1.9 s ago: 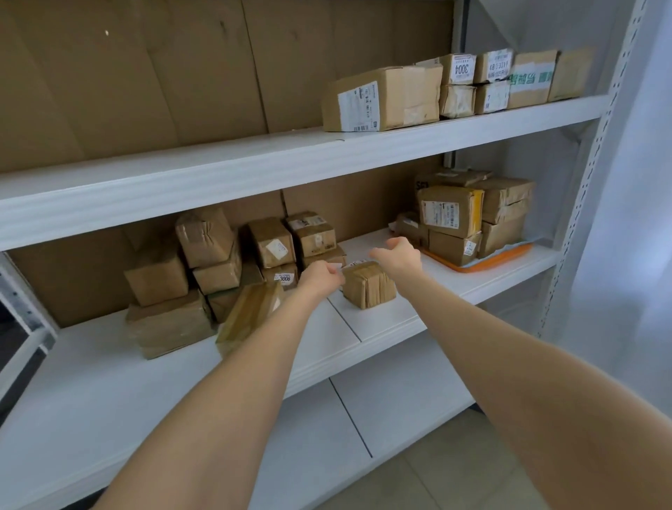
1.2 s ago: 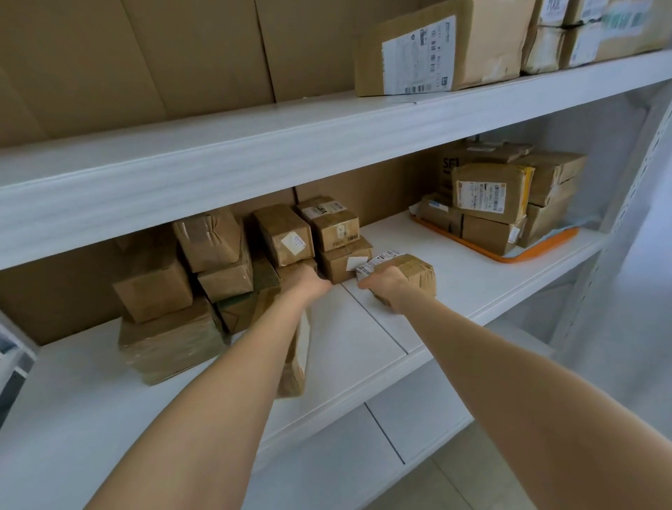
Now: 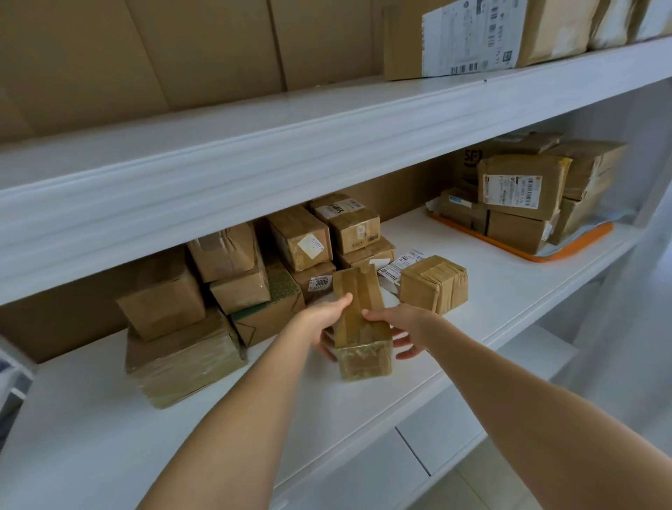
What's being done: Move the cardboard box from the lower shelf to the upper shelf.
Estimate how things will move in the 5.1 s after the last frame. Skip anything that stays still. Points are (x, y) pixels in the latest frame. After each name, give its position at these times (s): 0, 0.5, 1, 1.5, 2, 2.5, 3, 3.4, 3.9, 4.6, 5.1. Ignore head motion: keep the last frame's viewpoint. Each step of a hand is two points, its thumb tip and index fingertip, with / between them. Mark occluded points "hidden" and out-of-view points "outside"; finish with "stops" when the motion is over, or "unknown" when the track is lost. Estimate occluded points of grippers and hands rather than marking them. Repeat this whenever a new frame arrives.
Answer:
long cardboard box wrapped in yellowish tape: (360, 321) (351, 299) (409, 235) (528, 240) (512, 283) (501, 292) (551, 274) (653, 257) outside outside outside
squat creased cardboard box: (434, 284) (434, 284) (434, 284) (445, 288) (440, 289) (438, 293) (470, 268) (536, 246) outside outside outside
left hand: (356, 295)/(349, 322) (340, 276)/(340, 301) (370, 225)/(379, 251) (450, 258)/(420, 240) (448, 287)/(408, 263) (462, 283)/(418, 280) (507, 260)/(451, 265) (601, 241)/(526, 238) outside/(662, 140) outside outside
right hand: (359, 316)/(380, 320) (359, 302)/(364, 303) (418, 253)/(419, 251) (532, 250)/(532, 263) (516, 288)/(521, 300) (507, 296)/(513, 310) (559, 290)/(557, 298) (659, 290)/(644, 288) outside outside outside

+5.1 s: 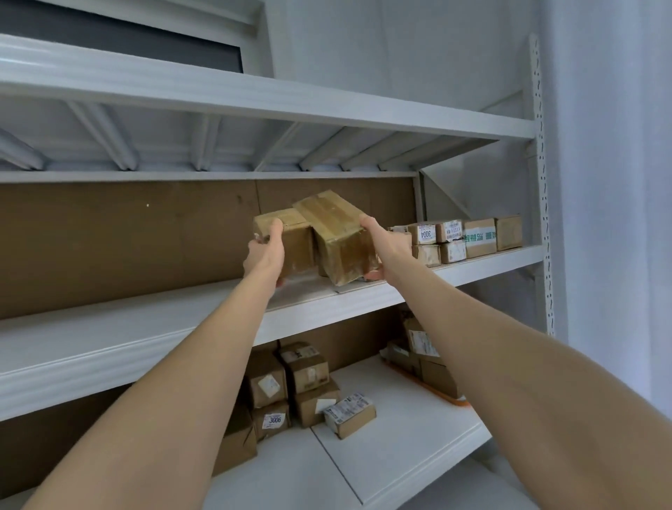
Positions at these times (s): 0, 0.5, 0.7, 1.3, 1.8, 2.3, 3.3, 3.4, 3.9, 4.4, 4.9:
long cardboard box wrapped in yellowish tape: (338, 237) (338, 262) (340, 265) (339, 262) (343, 267) stops
squat creased cardboard box: (288, 241) (294, 268) (299, 271) (298, 268) (297, 268) (290, 269) stops
cardboard box with printed label and barcode: (304, 365) (304, 365) (304, 365) (304, 365) (304, 365) (304, 365) (304, 365) (304, 365) (304, 365) (304, 365) (327, 379)
wide cardboard box with white sticker: (317, 402) (317, 402) (317, 402) (317, 402) (317, 402) (317, 402) (317, 402) (317, 402) (317, 402) (321, 397) (333, 413)
left hand: (275, 219)/(262, 241) (279, 235)/(264, 272) (289, 241)/(259, 255) (285, 257)/(271, 248) (284, 266)/(250, 249) (325, 299)/(326, 285) (327, 424)/(322, 415) (324, 426)/(318, 417) (311, 397)/(291, 390) (317, 397)/(302, 397) (330, 416)/(325, 419)
right hand: (357, 217)/(371, 237) (359, 230)/(365, 250) (349, 252)/(360, 263) (329, 272)/(358, 257) (323, 285)/(354, 263) (351, 306)/(382, 283) (365, 417)/(378, 404) (358, 418)/(373, 407) (328, 392)/(346, 381) (322, 392)/(332, 392) (349, 413)/(358, 415)

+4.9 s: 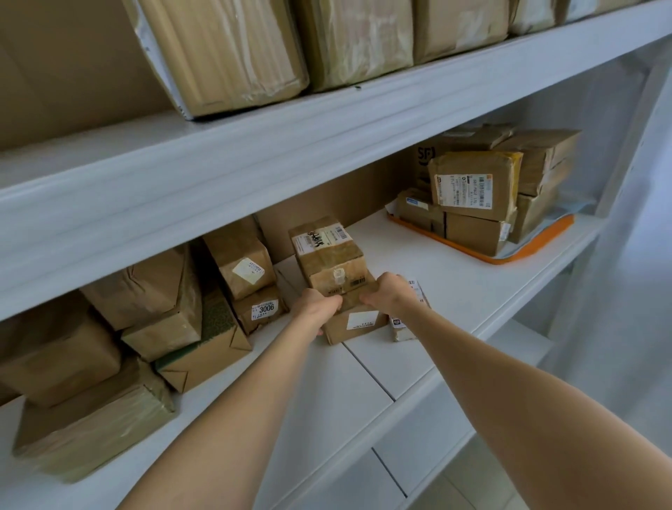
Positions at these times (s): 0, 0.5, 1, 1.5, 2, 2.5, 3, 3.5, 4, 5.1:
small flat box with white label: (408, 313) (408, 313) (408, 313) (403, 309) (373, 251) (370, 253) (476, 245) outside outside outside
cardboard box with printed label and barcode: (328, 256) (335, 269) (324, 268) (322, 269) (322, 272) (330, 265) (413, 259) (650, 226) outside outside
wide cardboard box with white sticker: (350, 311) (330, 329) (330, 329) (330, 329) (330, 329) (330, 329) (330, 329) (330, 329) hidden hidden
left hand: (339, 303)/(332, 306) (303, 302)/(297, 298) (305, 261)/(316, 285) (310, 257)/(305, 269) (304, 258)/(302, 265) (320, 257)/(317, 260) (400, 249)/(386, 243) (613, 224)/(559, 193) outside outside
right hand: (364, 295)/(374, 293) (389, 261)/(402, 258) (343, 261)/(351, 289) (385, 322)/(427, 287) (367, 234)/(369, 257) (363, 234)/(365, 259) (461, 237)/(455, 255) outside outside outside

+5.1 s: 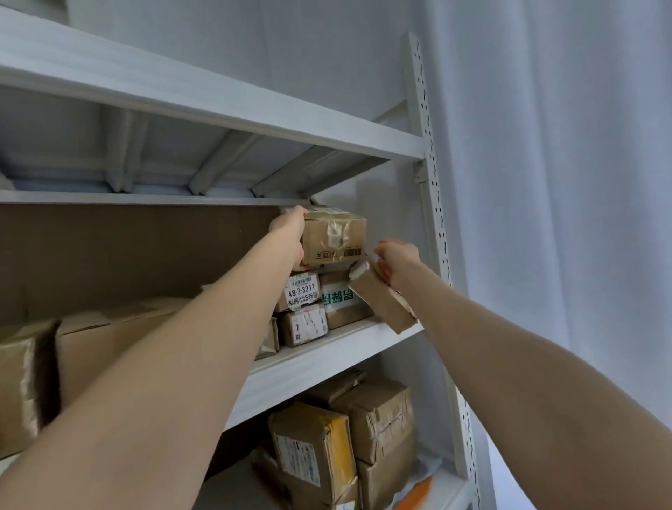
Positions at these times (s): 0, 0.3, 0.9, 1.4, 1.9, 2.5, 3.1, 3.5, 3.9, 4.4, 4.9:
small flat box with white label: (382, 295) (380, 291) (372, 297) (374, 296) (384, 300) (399, 292) (411, 217) (382, 224) (376, 247) stops
cardboard box with printed label and barcode: (332, 236) (346, 238) (344, 243) (344, 252) (329, 247) (329, 247) (329, 247) (329, 247) (342, 250) (343, 251) (336, 250)
left hand: (311, 212)/(309, 223) (313, 217)/(316, 226) (302, 221)/(313, 230) (305, 221)/(302, 234) (371, 280)/(370, 234) (387, 294)/(401, 234) (395, 222)/(430, 185) (363, 211)/(375, 172) (332, 249)/(305, 229) (346, 239)/(319, 244) (330, 248)/(310, 237)
right hand: (375, 252)/(373, 243) (369, 248)/(370, 249) (365, 246)/(359, 253) (370, 248)/(365, 253) (379, 245)/(379, 245) (403, 240)/(395, 241) (401, 202)/(417, 190) (384, 216)/(400, 219) (384, 233)/(394, 233) (381, 234)/(394, 248) (392, 245)/(399, 249)

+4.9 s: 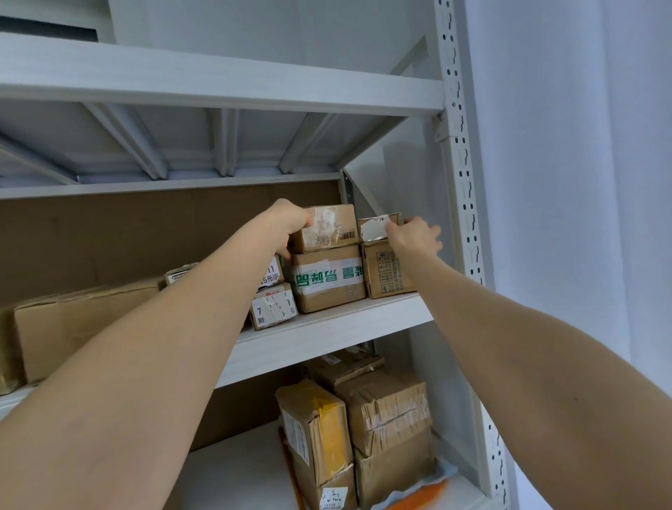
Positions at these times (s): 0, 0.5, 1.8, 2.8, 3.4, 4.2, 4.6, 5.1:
small flat box with white label: (378, 227) (363, 230) stops
left hand: (308, 227)/(296, 215) (290, 210)/(283, 183) (124, 449)/(147, 431) outside outside outside outside/(68, 496) outside
right hand: (392, 221)/(408, 225) (355, 220)/(376, 209) (198, 402)/(235, 379) outside outside outside outside outside/(3, 325)

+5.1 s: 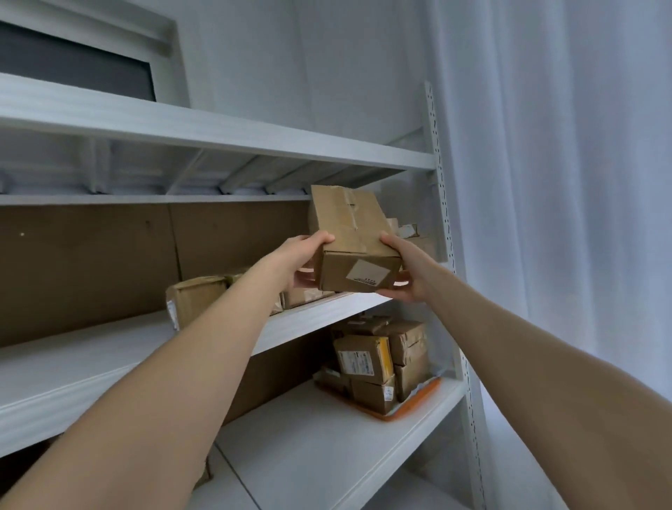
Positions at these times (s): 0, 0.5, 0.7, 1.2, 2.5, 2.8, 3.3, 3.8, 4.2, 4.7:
wide cardboard box with white sticker: (354, 239) (292, 229) (289, 234) (291, 242) (280, 246) (280, 246) (280, 246) hidden hidden hidden
narrow cardboard box with diamond sticker: (178, 424) (178, 424) (178, 424) (178, 424) (178, 424) (178, 424) (178, 424) (178, 424) (179, 420) (195, 431)
left hand: (334, 237)/(327, 248) (282, 207)/(274, 225) (278, 214)/(269, 229) (286, 238)/(277, 235) (296, 324)/(301, 308) (264, 426)/(263, 402) (199, 500)/(186, 479) (176, 482)/(167, 467) (180, 438)/(152, 437) (172, 423)/(168, 435)
right hand: (374, 237)/(380, 253) (320, 215)/(329, 221) (310, 226)/(323, 225) (307, 242)/(320, 233) (321, 323)/(347, 310) (297, 392)/(315, 374) (230, 458)/(249, 443) (188, 460)/(209, 449) (178, 433)/(215, 418) (199, 408)/(206, 429)

